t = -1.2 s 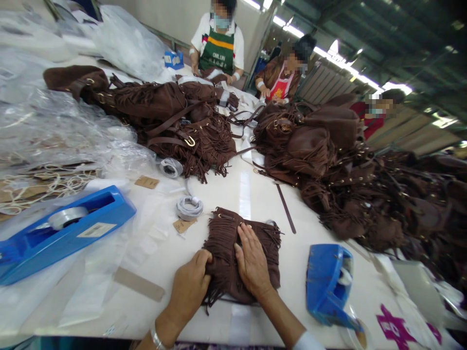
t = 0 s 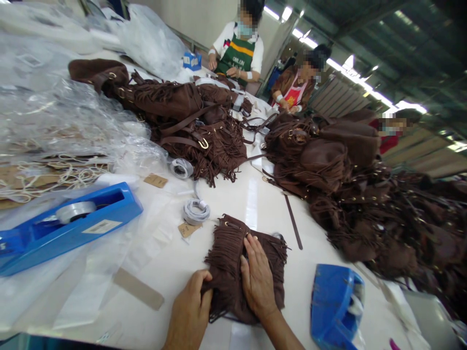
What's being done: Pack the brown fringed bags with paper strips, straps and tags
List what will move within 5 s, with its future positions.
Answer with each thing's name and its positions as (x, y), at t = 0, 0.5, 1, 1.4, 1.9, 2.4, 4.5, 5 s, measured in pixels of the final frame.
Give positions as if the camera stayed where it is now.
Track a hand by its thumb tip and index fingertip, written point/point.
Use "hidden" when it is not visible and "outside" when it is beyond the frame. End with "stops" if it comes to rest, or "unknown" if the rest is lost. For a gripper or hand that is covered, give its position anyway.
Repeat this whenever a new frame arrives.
brown fringed bag: (241, 268) (243, 269) (249, 271) (244, 266) (248, 271) (250, 274) (236, 234) (236, 244)
left hand: (205, 288)/(212, 279) (201, 283)/(206, 279) (241, 278)/(249, 253) (233, 289)/(235, 258) (237, 271)/(230, 235) (234, 281)/(238, 253) unknown
right hand: (245, 260)/(245, 240) (245, 261)/(245, 240) (246, 262)/(246, 242) (247, 261)/(245, 241) (248, 263)/(247, 243) (248, 263)/(247, 243) (222, 214)/(228, 219) (228, 212)/(231, 221)

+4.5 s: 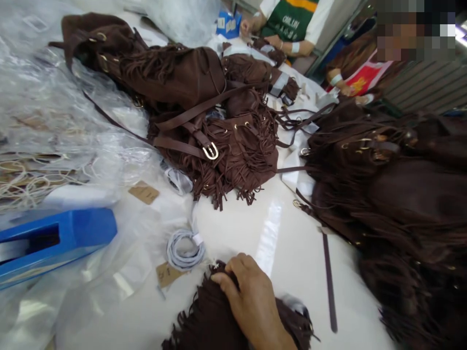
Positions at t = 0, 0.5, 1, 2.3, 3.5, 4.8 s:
brown fringed bag: (230, 323) (228, 340) (231, 344) (233, 347) (238, 346) outside
right hand: (217, 271)/(226, 279) (229, 265)/(230, 279) (229, 267)/(231, 280) (231, 267)/(232, 280) (231, 268)/(232, 280) outside

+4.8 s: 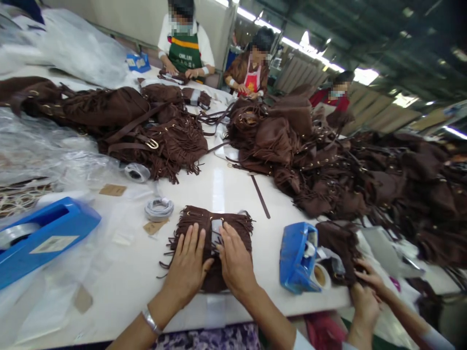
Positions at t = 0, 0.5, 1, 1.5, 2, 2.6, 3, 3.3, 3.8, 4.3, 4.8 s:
translucent white paper strip: (218, 196) (218, 196) (218, 196) (218, 196) (218, 196) (218, 196) (218, 196) (218, 196) (211, 314) (208, 305) (210, 313)
left hand: (209, 257)/(205, 232) (209, 258)/(211, 236) (212, 262)/(210, 242) (213, 264)/(211, 241) (214, 265)/(211, 241) (211, 263)/(214, 245) (213, 265)/(221, 244) (215, 269)/(222, 249) (211, 299)/(222, 254) (213, 292)/(223, 252) (213, 295)/(223, 254)
right hand: (225, 247)/(220, 229) (222, 262)/(230, 234) (223, 292)/(229, 248) (245, 260)/(239, 250) (231, 260)/(217, 239) (224, 261)/(216, 245) (221, 269)/(217, 250) (235, 288)/(229, 275) outside/(233, 335) outside/(216, 313) outside

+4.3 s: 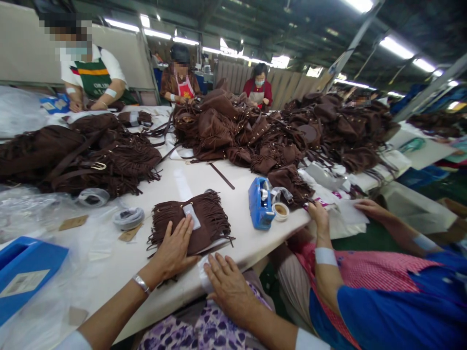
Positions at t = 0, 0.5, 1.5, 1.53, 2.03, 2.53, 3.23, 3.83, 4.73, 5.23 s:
translucent white paper strip: (207, 276) (208, 279) (205, 276) (204, 272) (197, 240) (167, 171) (183, 188) (180, 184) (178, 183) (181, 179)
left hand: (198, 255)/(194, 221) (199, 256)/(195, 223) (198, 252)/(195, 223) (197, 251)/(195, 224) (195, 254)/(196, 229) (186, 245)/(194, 221) (191, 235)/(194, 224) (193, 236)/(194, 222) (191, 254)/(194, 219) (193, 254)/(193, 220)
right hand: (205, 297)/(204, 265) (226, 294)/(215, 291) (193, 261)/(195, 263) (190, 253)/(192, 254) (198, 225)/(196, 222) (234, 187)/(233, 190) (181, 177)/(178, 173) (178, 171)/(180, 171) (183, 191)/(187, 174) (201, 173)/(199, 163)

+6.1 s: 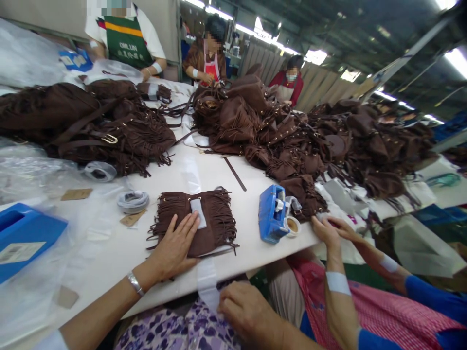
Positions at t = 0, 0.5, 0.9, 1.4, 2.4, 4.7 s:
translucent white paper strip: (208, 282) (204, 285) (204, 303) (202, 311) (198, 226) (195, 200)
left hand: (197, 256)/(201, 221) (197, 255)/(201, 221) (196, 258)/(200, 222) (195, 260)/(201, 222) (186, 251)/(196, 219) unknown
right hand: (229, 309)/(223, 311) (313, 226)/(307, 231) (293, 246)/(285, 240) (282, 239)/(276, 247) (195, 208)/(193, 205) (189, 154)/(189, 145)

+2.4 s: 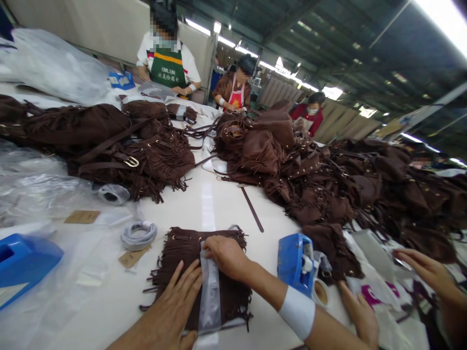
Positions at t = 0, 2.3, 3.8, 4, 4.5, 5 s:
translucent white paper strip: (210, 292) (208, 246) (212, 268) stops
right hand: (207, 255)/(205, 250) (208, 185)/(210, 175) (207, 325)/(203, 316) (208, 324)/(205, 317) (206, 325)/(202, 317) (207, 321)/(203, 314)

